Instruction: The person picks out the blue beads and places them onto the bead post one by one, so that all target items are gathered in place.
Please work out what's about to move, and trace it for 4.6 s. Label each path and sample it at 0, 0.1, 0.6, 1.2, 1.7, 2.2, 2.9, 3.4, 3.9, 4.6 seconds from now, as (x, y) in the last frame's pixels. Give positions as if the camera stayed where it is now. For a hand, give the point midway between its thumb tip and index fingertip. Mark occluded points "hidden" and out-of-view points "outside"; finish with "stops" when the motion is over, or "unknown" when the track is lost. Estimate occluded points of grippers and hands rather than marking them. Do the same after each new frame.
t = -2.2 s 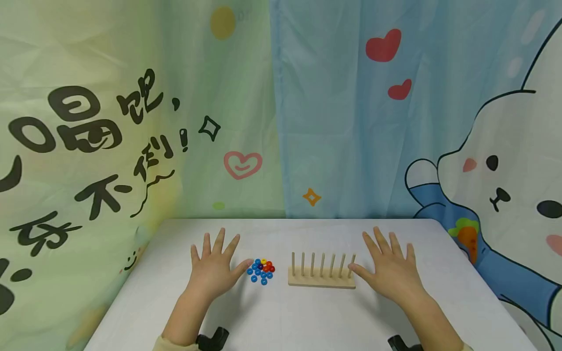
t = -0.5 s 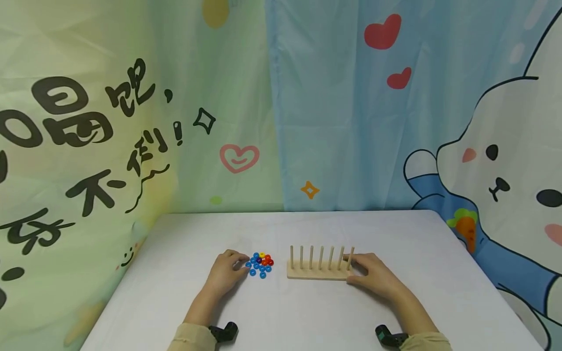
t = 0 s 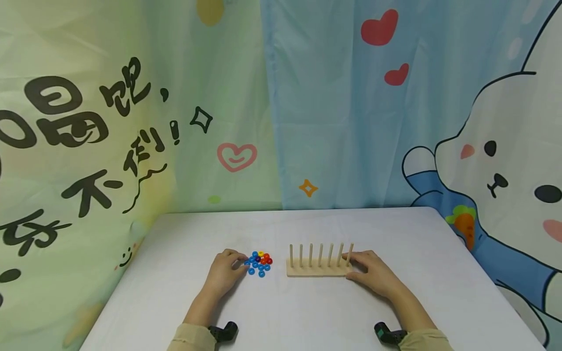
blue bead: (247, 262) (246, 261) (245, 253) (268, 239) (289, 240) (291, 245) (292, 258) (291, 262) stops
left hand: (256, 260) (255, 260) (255, 250) (277, 238) (298, 238) (300, 242) (299, 255) (299, 260) (297, 262) (270, 257)

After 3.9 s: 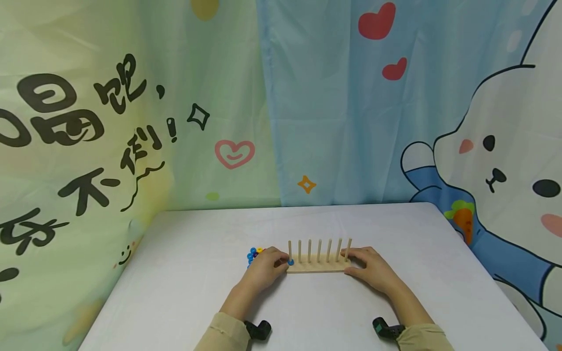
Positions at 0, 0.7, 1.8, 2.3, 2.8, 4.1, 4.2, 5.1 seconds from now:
blue bead: (250, 268) (250, 268) (250, 268) (250, 267) (248, 264) (270, 239) (273, 237) (289, 240)
left hand: (295, 259) (269, 254) (259, 264) (259, 264) (258, 262) (278, 239) (281, 237) (297, 238)

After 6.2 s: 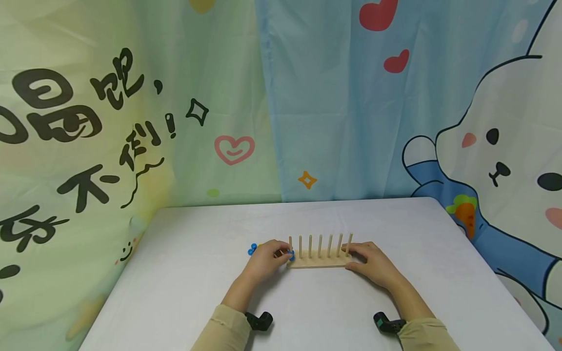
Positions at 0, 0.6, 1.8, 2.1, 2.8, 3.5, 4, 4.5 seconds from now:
blue bead: (250, 252) (250, 252) (250, 252) (250, 252) (251, 251) (250, 250) (249, 249) (258, 239)
left hand: (298, 250) (297, 252) (257, 253) (256, 252) (259, 250) (259, 251) (257, 247) (267, 239)

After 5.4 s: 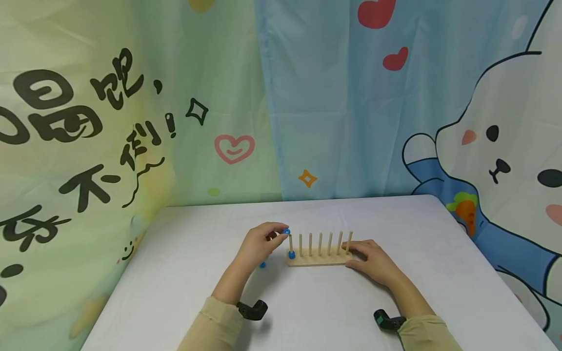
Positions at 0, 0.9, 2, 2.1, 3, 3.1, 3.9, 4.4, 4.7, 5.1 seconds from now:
blue bead: (287, 231) (291, 240) (292, 251) stops
blue bead: (263, 265) (263, 265) (263, 265) (263, 265) (263, 265) (263, 265) (262, 263) (262, 262) (263, 258) (267, 250)
left hand: (294, 230) (298, 239) (298, 249) (294, 248) (269, 260) (269, 260) (271, 261) (271, 260) (273, 258) (276, 250)

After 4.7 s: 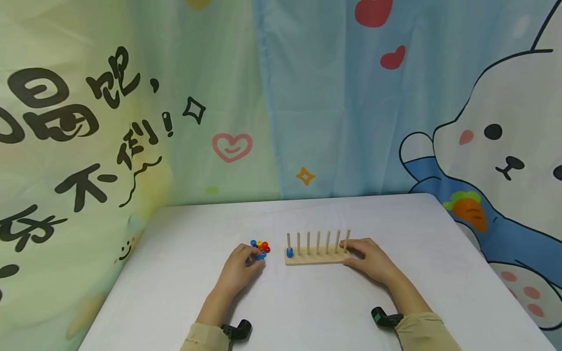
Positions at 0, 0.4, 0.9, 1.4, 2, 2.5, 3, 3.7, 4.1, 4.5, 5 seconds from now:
blue bead: (261, 257) (265, 249) (273, 236) (284, 230) (288, 232) (288, 237) (289, 244) stops
left hand: (271, 257) (274, 249) (282, 234) (293, 229) (297, 231) (297, 236) (297, 243) (297, 246) (281, 246) (267, 250) (259, 250)

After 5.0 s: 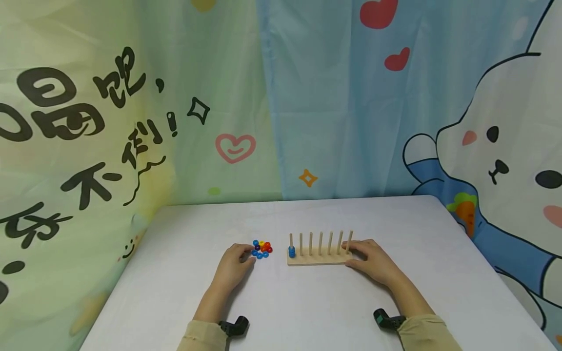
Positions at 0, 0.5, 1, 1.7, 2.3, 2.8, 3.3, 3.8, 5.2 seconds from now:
blue bead: (255, 253) (255, 253) (254, 253) (256, 249) (265, 238) (274, 232) (288, 230) (290, 234) (292, 246)
left hand: (262, 250) (262, 250) (262, 249) (264, 247) (273, 237) (282, 231) (294, 230) (298, 233) (297, 244)

